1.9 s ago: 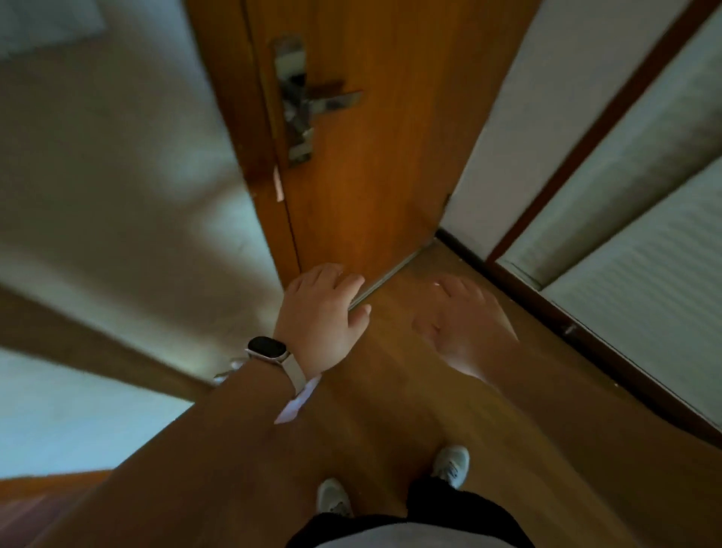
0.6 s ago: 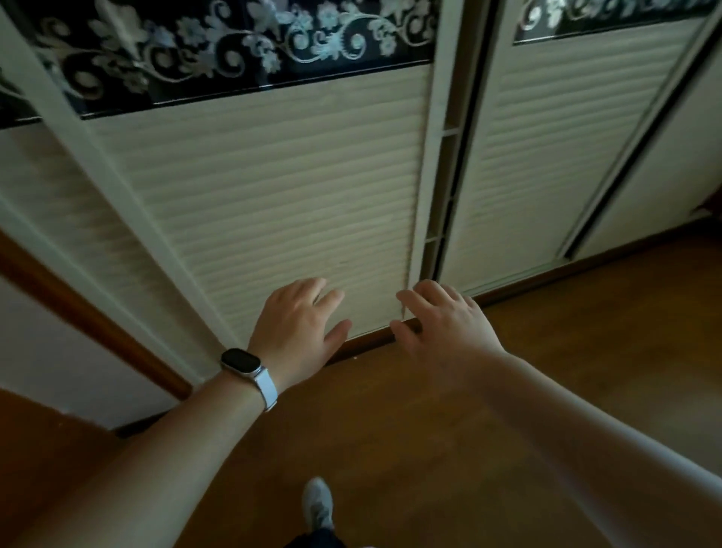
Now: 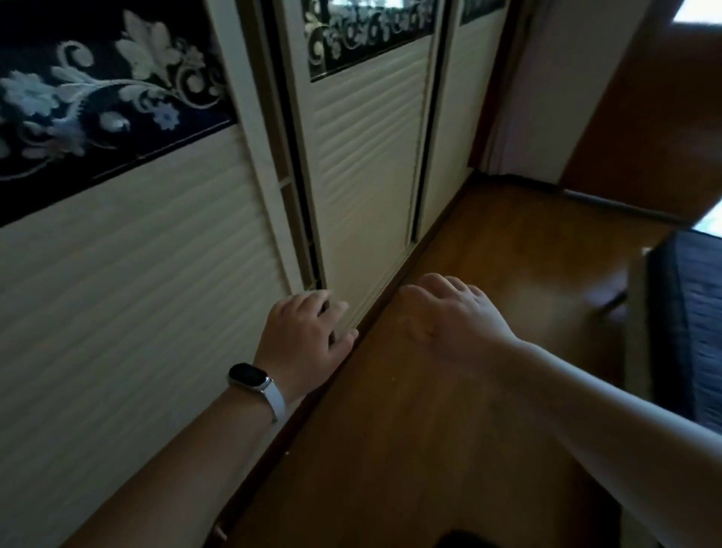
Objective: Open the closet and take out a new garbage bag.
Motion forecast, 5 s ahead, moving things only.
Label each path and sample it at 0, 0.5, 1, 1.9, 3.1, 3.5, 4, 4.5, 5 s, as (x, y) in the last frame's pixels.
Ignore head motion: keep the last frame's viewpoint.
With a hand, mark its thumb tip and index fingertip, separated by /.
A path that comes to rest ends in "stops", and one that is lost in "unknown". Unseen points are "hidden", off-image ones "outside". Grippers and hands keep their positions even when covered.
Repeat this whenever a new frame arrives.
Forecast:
white sliding closet door with black floral band: (463, 102) (463, 102) (463, 102) (463, 102) (463, 102) (463, 102) (463, 102) (463, 102) outside
left hand: (351, 330)/(340, 311) (448, 252)/(436, 245) (544, 190)/(529, 187) (581, 122)/(575, 119) (555, 73)/(543, 70) (515, 56)/(504, 51) (473, 26)/(466, 15) outside outside
right hand: (401, 319)/(400, 290) (490, 255)/(489, 243) (581, 197)/(578, 191) (604, 126)/(606, 122) (578, 63)/(567, 59) (540, 47)/(531, 42) (490, 33)/(484, 25) outside outside

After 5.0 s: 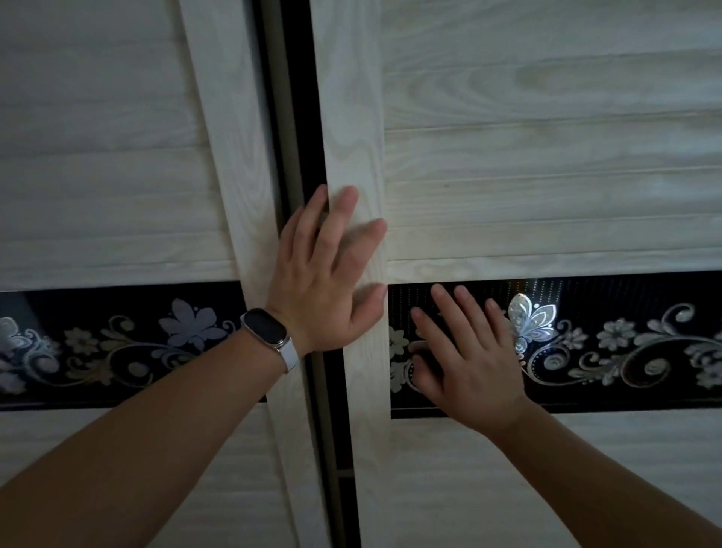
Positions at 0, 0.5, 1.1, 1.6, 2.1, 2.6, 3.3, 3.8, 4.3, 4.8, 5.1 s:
white sliding closet door with black floral band: (541, 294) (617, 303) outside outside outside (616, 426) stops
blue plastic garbage bag: hidden hidden (427, 364) (427, 364) (427, 364) (427, 364) (427, 364) (418, 348) (416, 362) (432, 391) (436, 403)
left hand: (382, 275)/(375, 215) (475, 268)/(481, 206) (594, 261)/(611, 201) (655, 258)/(680, 196) (647, 278)/(665, 223) (466, 354)/(469, 318) (407, 405)/(397, 382) (419, 404)/(409, 374) (391, 415)/(394, 414) (398, 448)/(387, 417) (391, 487)/(391, 447)
right hand: (418, 347)/(418, 302) (498, 340)/(506, 293) (594, 333)/(617, 287) (643, 333)/(664, 288) (668, 344)/(672, 311) (535, 389)/(538, 361) (447, 416)/(454, 390) (422, 396)/(431, 364) (427, 421)/(431, 403) (429, 427)/(431, 435) (427, 456)/(422, 452)

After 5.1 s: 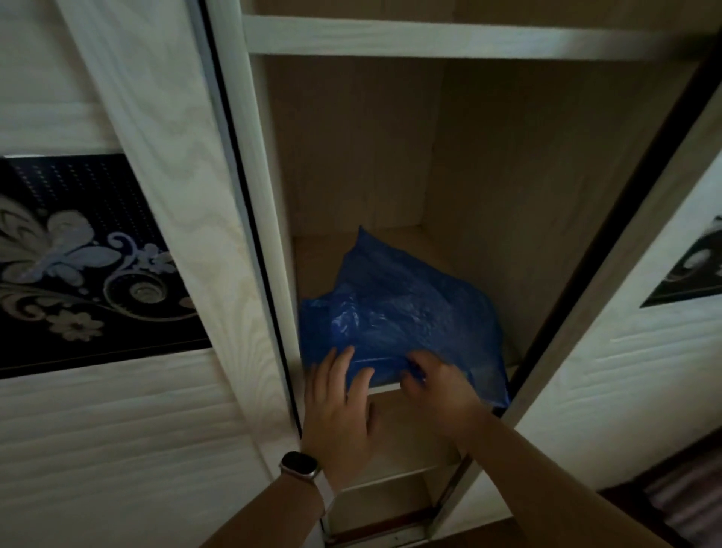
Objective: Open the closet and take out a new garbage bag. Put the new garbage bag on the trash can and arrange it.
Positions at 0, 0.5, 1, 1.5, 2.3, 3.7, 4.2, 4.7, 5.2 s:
blue plastic garbage bag: (406, 316) (401, 326) (396, 315) (394, 321) (454, 401) hidden hidden hidden hidden
left hand: (371, 409)/(369, 371) (439, 421)/(444, 411) (417, 382)/(413, 375) (397, 379)/(385, 388) (422, 473)/(417, 473) unknown
right hand: (407, 373)/(401, 370) (466, 387)/(468, 359) (454, 365)/(456, 340) (447, 365)/(457, 376) outside unknown

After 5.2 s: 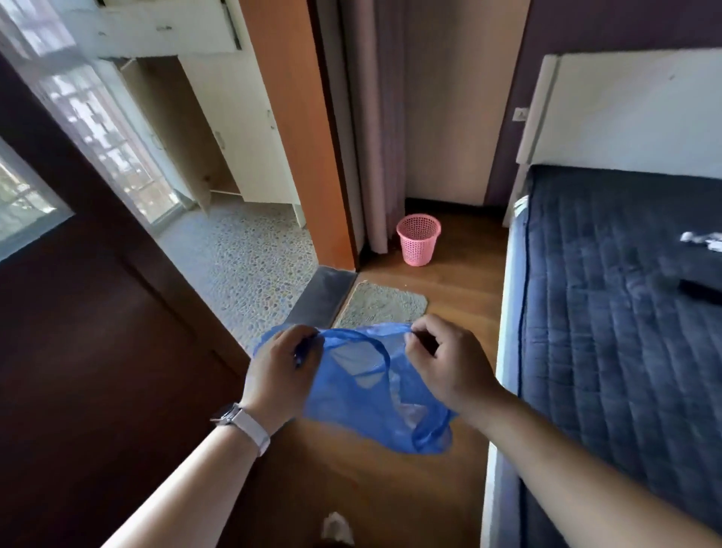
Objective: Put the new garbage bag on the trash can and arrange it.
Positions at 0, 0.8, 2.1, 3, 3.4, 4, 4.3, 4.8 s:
blue plastic garbage bag: (363, 384) (410, 201) (494, 118) (438, 87) (429, 97) (417, 122) (416, 150) (417, 193)
left hand: (317, 340)/(319, 342) (389, 185)/(390, 187) (468, 105)/(469, 107) (419, 90)/(418, 86) (417, 97)/(415, 99) (415, 130)/(415, 130) (417, 156)/(418, 158) (421, 195)/(423, 197)
right hand: (408, 335)/(413, 343) (445, 184)/(447, 186) (515, 110)/(517, 109) (451, 85)/(454, 82) (437, 92)/(438, 91) (429, 120)/(432, 118) (428, 150)/(430, 145) (423, 189)/(426, 188)

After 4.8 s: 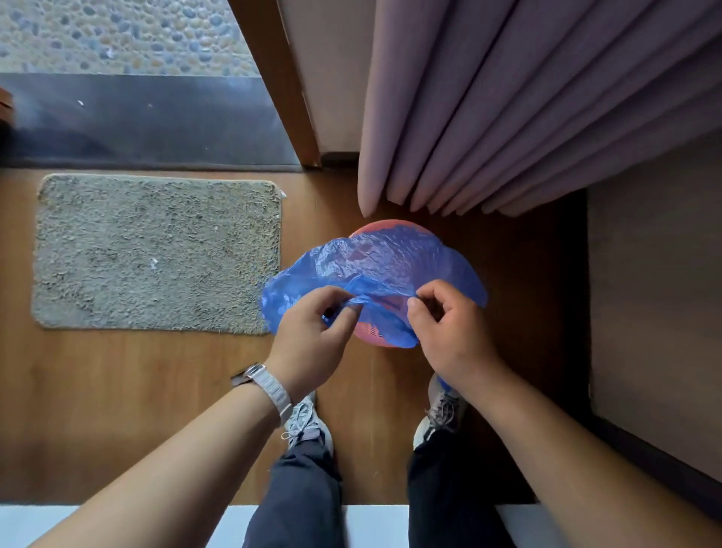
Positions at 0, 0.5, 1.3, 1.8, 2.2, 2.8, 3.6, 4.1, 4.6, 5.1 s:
blue plastic garbage bag: (375, 280) (372, 282) (409, 284) (424, 289) (421, 288) (386, 291) (403, 288) (397, 297) stops
left hand: (358, 303)/(357, 311) (332, 297)/(304, 267) (406, 296)/(387, 273) (383, 296)/(369, 267) (403, 313)/(386, 263) (379, 301)/(376, 279) (390, 300)/(378, 307) (364, 308)/(352, 318) (302, 302)/(292, 312) (367, 333)/(365, 309)
right hand: (412, 298)/(417, 312) (413, 289)/(417, 301) (447, 294)/(451, 301) (446, 296)/(450, 306) (449, 296)/(473, 264) (394, 286)/(410, 258) (405, 355)/(410, 330) (408, 346)/(411, 344) (483, 319)/(480, 323) (440, 345)/(447, 322)

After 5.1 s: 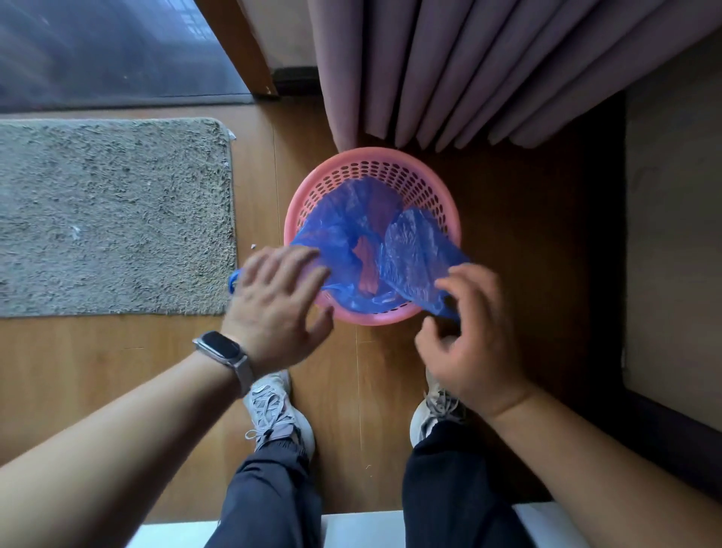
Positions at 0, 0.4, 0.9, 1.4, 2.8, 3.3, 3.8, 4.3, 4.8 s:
blue plastic garbage bag: (367, 249) (365, 249) (362, 265) (362, 262) (366, 268) (365, 257) (365, 260) (365, 260) (366, 266)
left hand: (327, 306)/(322, 271) (352, 325)/(354, 301) (339, 326)/(327, 327) (320, 328)/(317, 315) (298, 271)/(294, 267) (317, 224)/(305, 190) (313, 219)/(309, 187) (313, 214)/(306, 199) (343, 202)/(329, 172)
right hand: (432, 318)/(442, 283) (388, 325)/(378, 300) (410, 319)/(421, 318) (435, 325)/(435, 321) (440, 253)/(438, 235) (410, 234)/(407, 202) (414, 210)/(416, 179) (412, 202)/(431, 212) (350, 203)/(342, 168)

